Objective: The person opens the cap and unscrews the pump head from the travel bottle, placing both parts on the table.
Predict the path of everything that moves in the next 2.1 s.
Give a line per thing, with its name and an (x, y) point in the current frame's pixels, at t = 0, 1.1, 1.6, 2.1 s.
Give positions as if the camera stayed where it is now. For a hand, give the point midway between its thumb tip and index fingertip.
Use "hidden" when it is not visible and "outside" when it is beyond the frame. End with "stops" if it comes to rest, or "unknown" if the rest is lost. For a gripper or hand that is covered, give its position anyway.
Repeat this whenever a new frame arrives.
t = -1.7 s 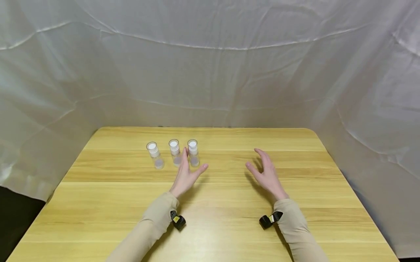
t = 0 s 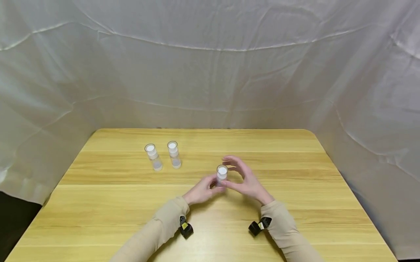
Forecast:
clear plastic cap: (222, 170) (224, 174) (225, 170) (240, 153)
right hand: (224, 170) (221, 178) (222, 174) (238, 154)

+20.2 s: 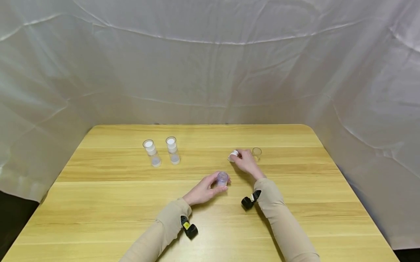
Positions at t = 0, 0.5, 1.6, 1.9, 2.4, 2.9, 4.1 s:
clear travel bottle: (222, 180) (222, 179) (222, 179) (222, 179) (221, 178) (214, 161) (215, 148)
left hand: (230, 183) (230, 183) (230, 184) (230, 184) (229, 180) (220, 161) (216, 147)
right hand: (233, 157) (234, 154) (234, 157) (234, 157) (235, 160) (235, 164) (236, 166)

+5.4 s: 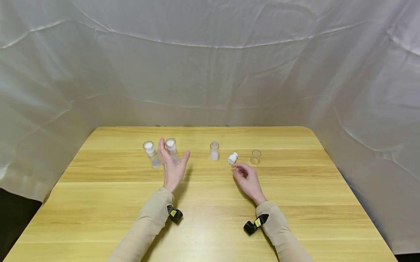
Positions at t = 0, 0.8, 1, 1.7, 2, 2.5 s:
clear travel bottle with white pump: (173, 153) (181, 155) (195, 162) (214, 175) stops
clear plastic cap: (171, 143) (180, 147) (195, 154) (214, 166) stops
left hand: (176, 145) (188, 156) (202, 164) (222, 177) stops
right hand: (234, 169) (235, 169) (235, 168) (221, 171) (217, 172) (215, 170)

